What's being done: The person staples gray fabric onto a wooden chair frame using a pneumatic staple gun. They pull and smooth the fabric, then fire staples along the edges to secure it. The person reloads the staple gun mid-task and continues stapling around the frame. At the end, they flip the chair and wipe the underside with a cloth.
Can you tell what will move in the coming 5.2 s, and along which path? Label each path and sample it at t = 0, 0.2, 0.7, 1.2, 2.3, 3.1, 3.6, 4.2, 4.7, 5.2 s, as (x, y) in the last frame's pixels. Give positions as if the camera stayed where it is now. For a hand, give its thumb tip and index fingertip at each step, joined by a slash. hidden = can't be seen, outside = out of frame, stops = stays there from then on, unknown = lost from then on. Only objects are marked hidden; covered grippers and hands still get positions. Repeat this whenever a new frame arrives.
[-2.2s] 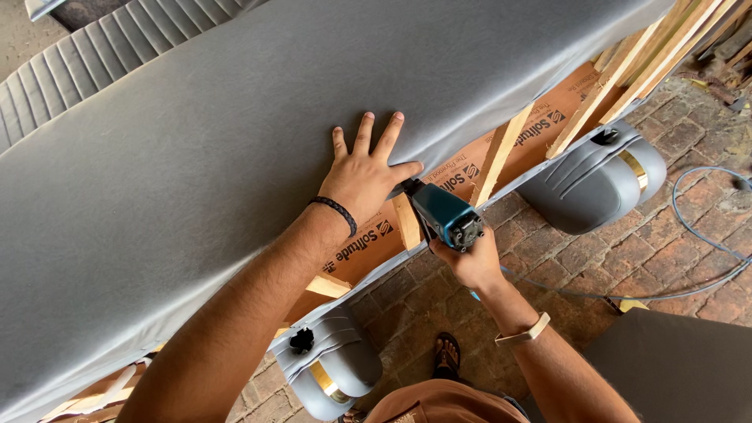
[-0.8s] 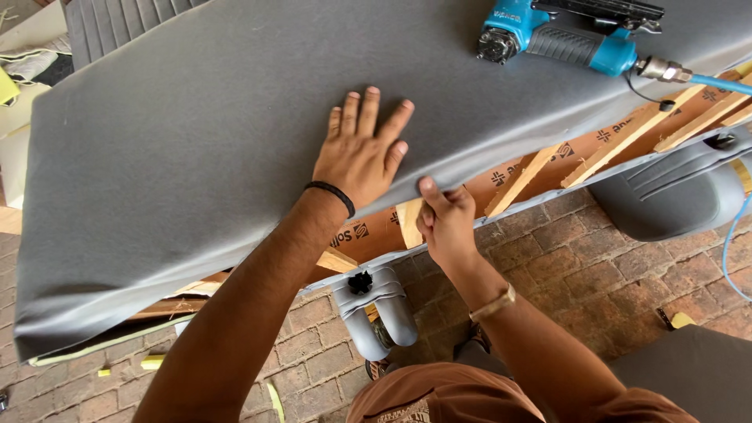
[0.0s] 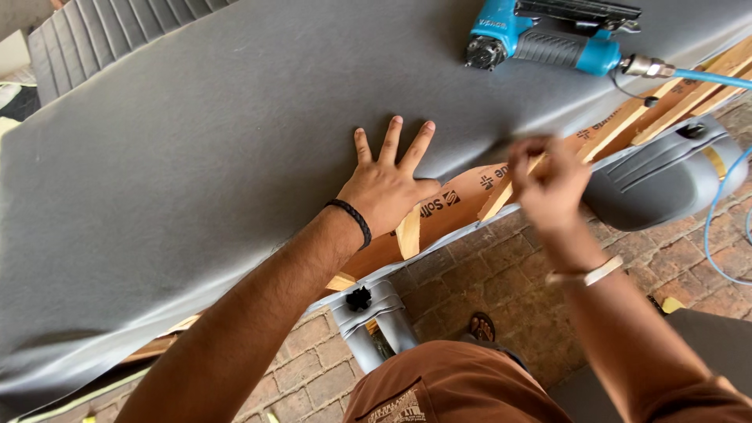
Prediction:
blue pneumatic staple gun: (545, 38) (542, 36) (531, 167) (439, 252) (556, 208) (495, 244) (472, 253) (475, 253) (612, 186) (593, 178)
left hand: (413, 186)/(420, 188) (408, 188)/(415, 191) (408, 188)/(426, 186) (398, 196)/(427, 184) (503, 155)/(534, 111) (487, 97)/(514, 98) (479, 87)/(511, 91) (484, 84)/(504, 72) (571, 67)/(584, 31) (566, 64)/(576, 30)
right hand: (518, 139)/(514, 138) (503, 83)/(550, 8) (529, 196)/(541, 148) (441, 285)/(442, 242) (547, 250)/(559, 181) (510, 269)/(506, 237) (472, 259)/(441, 237) (460, 253)/(450, 248) (602, 181)/(575, 174) (581, 167)/(558, 175)

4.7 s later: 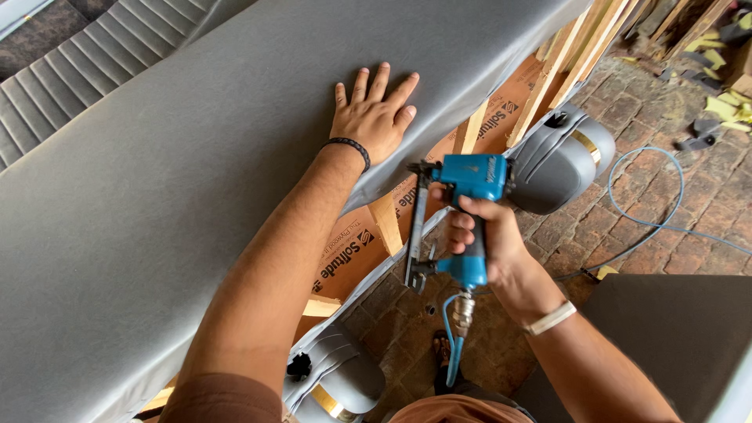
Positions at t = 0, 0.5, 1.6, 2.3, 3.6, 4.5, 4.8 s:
blue pneumatic staple gun: (459, 209) (449, 204) (439, 189) (438, 209) (490, 222) (474, 198) (436, 197)
left hand: (411, 108)/(414, 75) (409, 105)/(410, 74) (430, 94)/(441, 61) (409, 58)/(418, 62) (350, 189)/(354, 189) (330, 227)/(327, 222) (296, 230)/(253, 205)
right hand: (457, 204)/(438, 200) (443, 192)/(430, 202) (442, 198)/(437, 170) (439, 235)/(444, 211) (475, 243)/(491, 248) (470, 207)/(445, 203) (431, 195)/(415, 196)

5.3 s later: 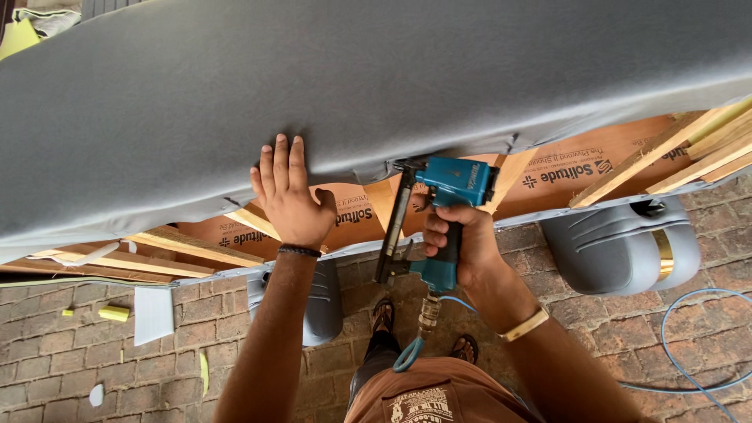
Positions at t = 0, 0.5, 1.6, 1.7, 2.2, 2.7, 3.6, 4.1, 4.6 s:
blue pneumatic staple gun: (439, 213) (459, 113) (443, 52) (443, 52) (443, 52) (443, 52) (443, 52) (435, 55) (462, 107)
left hand: (314, 191)/(294, 138) (318, 183)/(299, 137) (326, 191)/(308, 140) (327, 191)/(310, 139) (394, 178)/(384, 178) (382, 170)/(379, 172) (370, 161)/(369, 151) (386, 140)/(366, 100) (355, 131)/(358, 110)
right hand: (438, 208)/(422, 203) (454, 145)/(474, 103) (396, 166)/(396, 171) (398, 165)/(397, 171) (402, 176)/(398, 180) (409, 189)/(409, 187) (388, 185)/(381, 182) (411, 114)/(456, 36) (434, 133)/(461, 67)

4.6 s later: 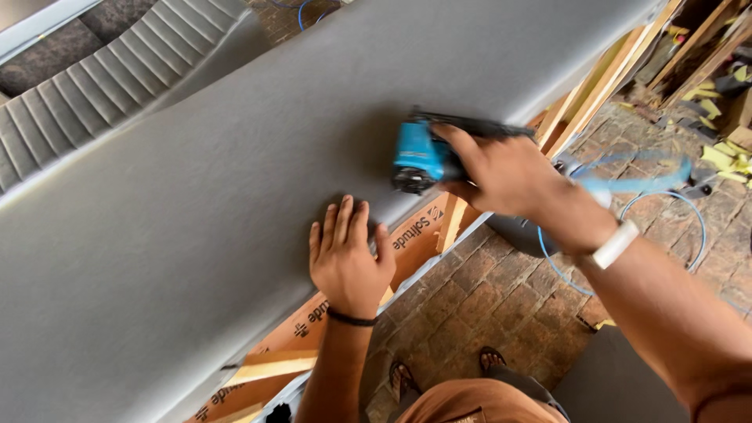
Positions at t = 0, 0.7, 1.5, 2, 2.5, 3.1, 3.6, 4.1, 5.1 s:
blue pneumatic staple gun: (447, 153) (522, 196) (524, 195) (556, 163) (553, 167) (556, 182) (526, 185) (501, 206) (438, 267)
left hand: (378, 219)/(363, 199) (472, 104)/(455, 78) (473, 102)/(460, 76) (518, 85)/(509, 54) (524, 81)/(517, 54) (509, 68)/(504, 57) (478, 42)/(490, 38) (367, 164)/(370, 152) (289, 219)/(291, 203)
right hand: (444, 185)/(441, 125) (539, 192)/(511, 195) (535, 202)/(512, 203) (581, 179)/(562, 141) (589, 181)/(564, 151) (565, 168)/(547, 172) (546, 164)/(531, 168) (518, 185)/(503, 194) (451, 247)/(437, 256)

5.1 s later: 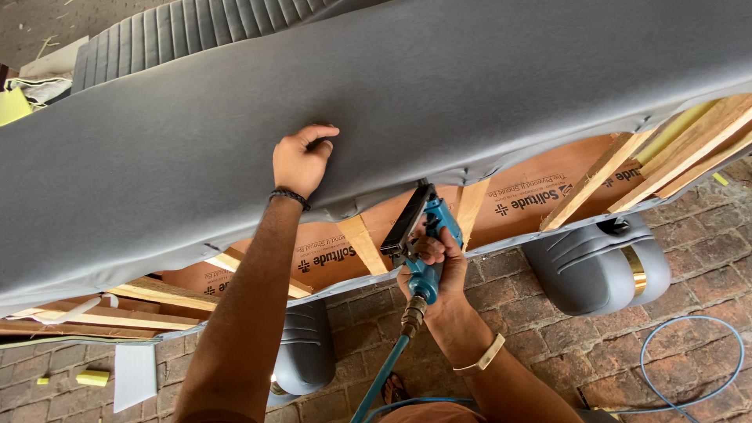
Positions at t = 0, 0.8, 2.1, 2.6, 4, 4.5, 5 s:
blue pneumatic staple gun: (425, 241) (377, 258) (278, 288) (230, 297) (178, 308) (136, 309) (16, 206)
left hand: (325, 143)/(332, 131) (264, 168)/(249, 141) (228, 171)/(240, 157) (144, 204)/(138, 176) (162, 199)/(183, 181) (135, 213)/(159, 193) (60, 277)/(45, 228)
right hand: (441, 226)/(424, 227) (402, 250)/(388, 252) (305, 276)/(293, 275) (270, 282)/(258, 281) (218, 293)/(202, 294) (181, 287)/(171, 290) (84, 231)/(113, 212)

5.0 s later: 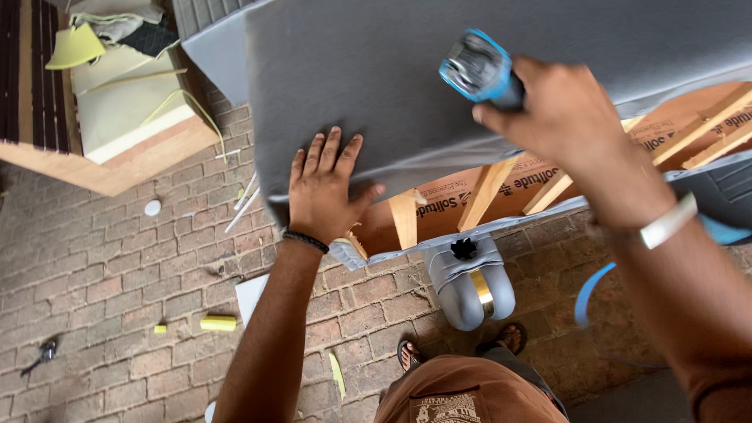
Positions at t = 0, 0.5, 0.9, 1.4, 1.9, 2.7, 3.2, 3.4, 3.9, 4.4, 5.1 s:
blue pneumatic staple gun: (488, 73) (458, 85) (456, 87) (456, 87) (456, 87) (456, 87) (432, 135) (386, 250) (348, 282) (336, 284) (449, 128)
left hand: (379, 188)/(354, 137) (282, 224)/(266, 190) (297, 218)/(285, 229) (311, 256)/(292, 264) (314, 275)/(298, 277) (301, 239)/(284, 180) (302, 235)/(296, 182) (299, 236)/(293, 182) (303, 240)/(300, 184) (301, 246)/(302, 184) (346, 185)/(346, 140)
right hand: (487, 118)/(516, 97) (444, 116)/(446, 69) (469, 104)/(470, 91) (313, 225)/(323, 233) (335, 248)/(337, 261) (422, 175)/(415, 168) (428, 168)/(448, 109) (400, 277)/(403, 226) (372, 304)/(369, 267) (349, 301)/(352, 263) (434, 168)/(455, 105)

